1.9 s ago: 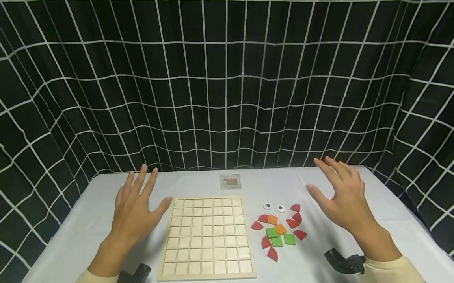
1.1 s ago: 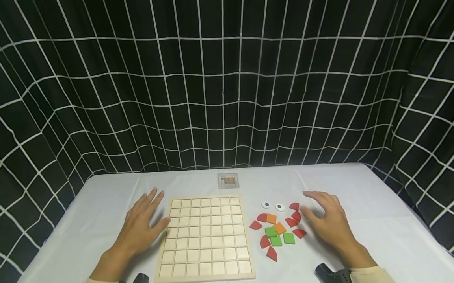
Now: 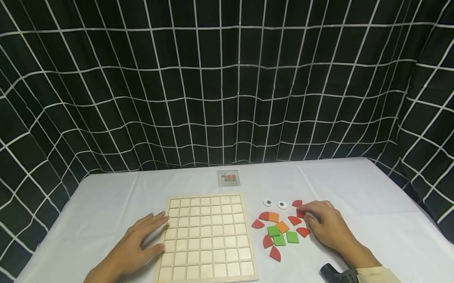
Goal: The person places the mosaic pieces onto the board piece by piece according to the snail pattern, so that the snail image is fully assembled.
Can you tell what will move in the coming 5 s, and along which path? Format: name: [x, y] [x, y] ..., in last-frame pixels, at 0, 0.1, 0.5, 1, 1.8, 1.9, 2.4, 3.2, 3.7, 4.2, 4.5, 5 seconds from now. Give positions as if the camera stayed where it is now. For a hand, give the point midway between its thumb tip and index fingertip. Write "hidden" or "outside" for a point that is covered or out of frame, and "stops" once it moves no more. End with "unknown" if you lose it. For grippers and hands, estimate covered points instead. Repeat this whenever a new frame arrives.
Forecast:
red quarter-circle tile: [300, 214] [300, 214] [299, 212] [301, 212] [263, 198] [257, 197] [231, 202] [225, 218] stops
left hand: [183, 221] [182, 224] [182, 232] stops
right hand: [305, 206] [304, 206] [300, 208] [304, 206] [271, 194] [265, 194] [241, 198] [234, 212] [235, 213] [247, 203] [274, 196] [303, 202]

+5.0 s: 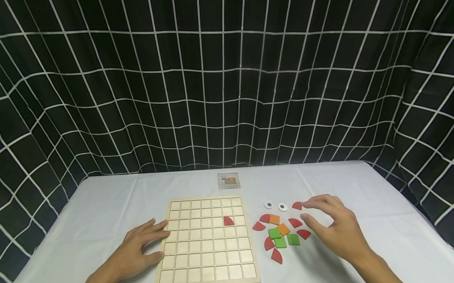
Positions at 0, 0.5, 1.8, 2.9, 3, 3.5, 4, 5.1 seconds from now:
red quarter-circle tile: [304, 234] [304, 234] [304, 233] [308, 232] [308, 232] [308, 231] [309, 231] [283, 215]
right hand: [304, 204] [303, 218] [303, 225] [304, 224] [304, 224] [305, 224] [305, 224] [282, 211]

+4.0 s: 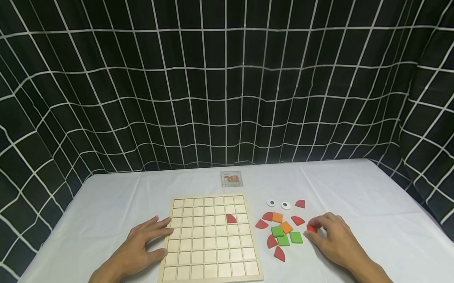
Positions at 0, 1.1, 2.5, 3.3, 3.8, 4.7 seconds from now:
red quarter-circle tile: [312, 229] [286, 212] [233, 225] stops
right hand: [308, 222] [285, 209] [238, 219] [240, 220] [241, 221] [289, 189]

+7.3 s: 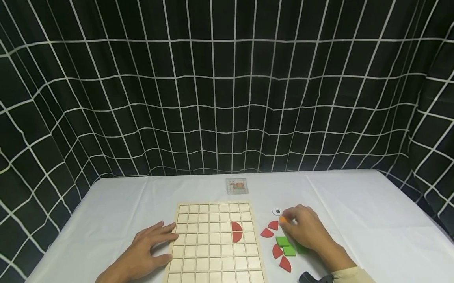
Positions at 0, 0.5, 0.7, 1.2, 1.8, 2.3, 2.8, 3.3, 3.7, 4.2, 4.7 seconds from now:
orange square tile: [284, 220] [284, 221] [284, 219] [276, 209] [243, 206] [226, 212] [225, 224] stops
right hand: [287, 211] [289, 214] [289, 212] [281, 204] [251, 202] [235, 207] [234, 217] [234, 217] [235, 214] [249, 201] [279, 192]

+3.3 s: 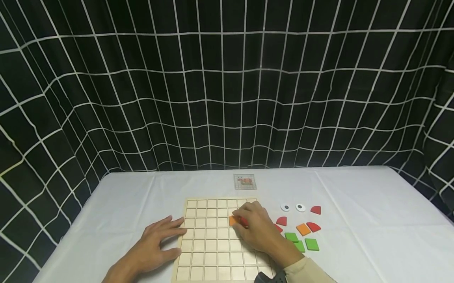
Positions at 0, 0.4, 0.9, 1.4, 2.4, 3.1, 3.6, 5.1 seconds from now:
orange square tile: [304, 230] [304, 230] [304, 230] [304, 230] [304, 230] [303, 229] [303, 228] [270, 208]
right hand: [242, 213] [244, 210] [258, 197] [289, 188] [310, 208] [305, 219] [304, 220] [274, 204]

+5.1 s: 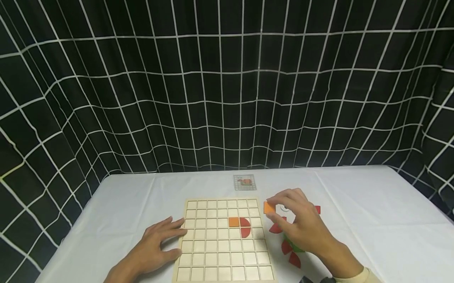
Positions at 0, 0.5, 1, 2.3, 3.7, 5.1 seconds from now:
orange square tile: [270, 208] [243, 213] [234, 227] [234, 232] stops
right hand: [274, 204] [250, 208] [241, 221] [243, 222] [310, 203] [314, 219]

